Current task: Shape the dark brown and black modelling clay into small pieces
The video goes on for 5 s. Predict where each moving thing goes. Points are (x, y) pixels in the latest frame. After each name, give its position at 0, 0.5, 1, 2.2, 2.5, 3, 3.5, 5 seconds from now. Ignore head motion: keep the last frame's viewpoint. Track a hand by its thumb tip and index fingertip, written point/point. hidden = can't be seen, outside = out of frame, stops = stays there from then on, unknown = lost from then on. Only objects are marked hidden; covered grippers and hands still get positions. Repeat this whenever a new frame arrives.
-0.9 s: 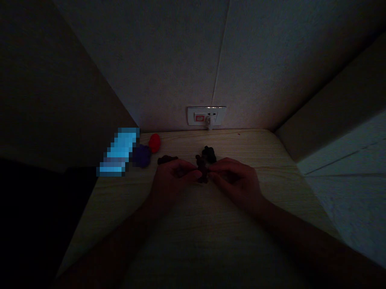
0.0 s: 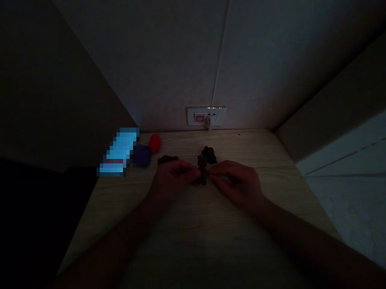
right hand: (211, 177)/(207, 174) (211, 177)/(206, 176) (208, 174)/(209, 173) (210, 177)/(208, 175) (209, 176)/(209, 172) (208, 175)/(209, 175) (208, 176)/(209, 170) (207, 178)/(211, 165)

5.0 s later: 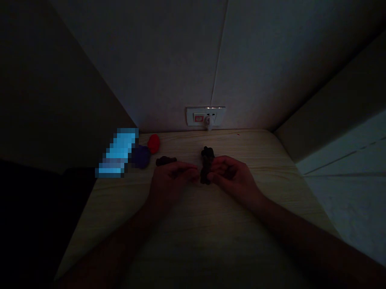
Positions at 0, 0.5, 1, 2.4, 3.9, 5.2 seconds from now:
left hand: (198, 170)/(197, 169) (197, 168)/(197, 169) (200, 173)/(192, 168) (201, 175)/(201, 171) (203, 177)/(205, 177) (202, 174)/(203, 175)
right hand: (206, 179)/(210, 166) (207, 175)/(212, 165) (209, 176)/(209, 171) (211, 192)/(204, 175) (209, 191)/(201, 178) (210, 193)/(202, 181)

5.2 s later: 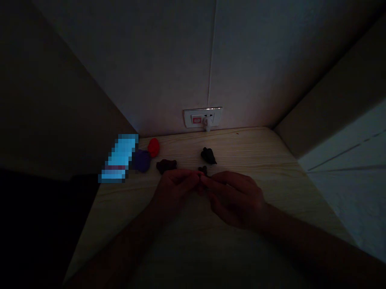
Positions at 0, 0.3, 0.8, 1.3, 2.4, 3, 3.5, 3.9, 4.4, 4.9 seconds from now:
left hand: (201, 175)/(203, 176) (201, 176)/(204, 180) (204, 179)/(208, 189) (206, 184)/(204, 179) (206, 183)/(206, 181) (204, 183)/(204, 180) (205, 184)/(203, 181) stops
right hand: (211, 194)/(202, 182) (210, 193)/(202, 181) (210, 189)/(204, 180) (211, 188)/(205, 181) (211, 186)/(206, 186) (209, 185)/(205, 184) (210, 187)/(206, 183) stops

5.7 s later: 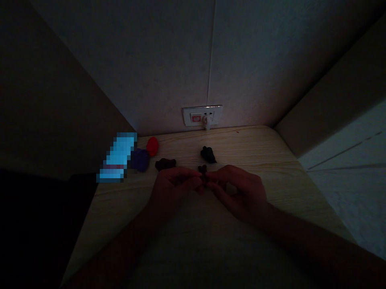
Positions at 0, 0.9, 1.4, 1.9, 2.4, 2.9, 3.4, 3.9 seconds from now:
small dark brown clay figure: (203, 175) (203, 174) (203, 174) (203, 174) (203, 175) (203, 177) (204, 176) (210, 169)
left hand: (203, 178)/(201, 176) (201, 178)/(199, 176) (201, 178)/(199, 176) (201, 180)/(196, 176) (197, 173)/(195, 169) (197, 172)/(191, 169) (193, 167)/(190, 165) (197, 172)/(196, 170)
right hand: (211, 187)/(204, 178) (211, 193)/(198, 176) (212, 193)/(199, 174) (212, 194)/(199, 173) (207, 198)/(197, 171) (212, 190)/(200, 172) (206, 179)/(211, 174) (209, 169)/(211, 169)

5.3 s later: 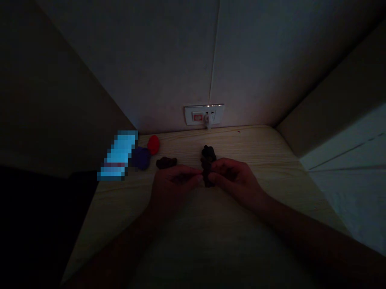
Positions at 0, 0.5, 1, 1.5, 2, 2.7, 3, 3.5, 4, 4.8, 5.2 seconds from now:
right hand: (207, 176)/(210, 173) (207, 176)/(210, 172) (207, 176)/(210, 172) (207, 174)/(210, 172) (208, 171)/(211, 170) (207, 175)/(209, 170) (221, 162)/(209, 167) (209, 172)/(206, 169) (206, 176)/(206, 169) (209, 173)/(206, 171) (208, 173)/(208, 170)

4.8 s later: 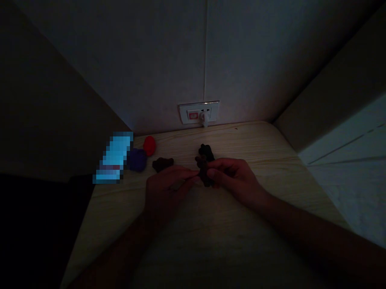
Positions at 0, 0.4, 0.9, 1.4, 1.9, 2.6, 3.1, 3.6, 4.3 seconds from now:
small dark brown clay figure: (203, 171) (204, 170) (200, 169) (199, 167) (201, 165) (193, 160) (198, 162) (201, 164) (202, 166)
left hand: (195, 177)/(199, 174) (192, 177)/(196, 175) (202, 176)/(199, 171) (199, 171)/(198, 165) (195, 174)/(199, 163) (189, 167)/(192, 161) (200, 176)/(193, 161) (197, 169)/(196, 161) (196, 171)/(195, 168)
right hand: (206, 173)/(203, 171) (205, 173)/(205, 170) (204, 175)/(204, 170) (206, 172)/(205, 169) (208, 169)/(208, 168) (214, 163)/(211, 161) (206, 170)/(206, 166) (206, 170)/(208, 166) (206, 171)/(209, 170)

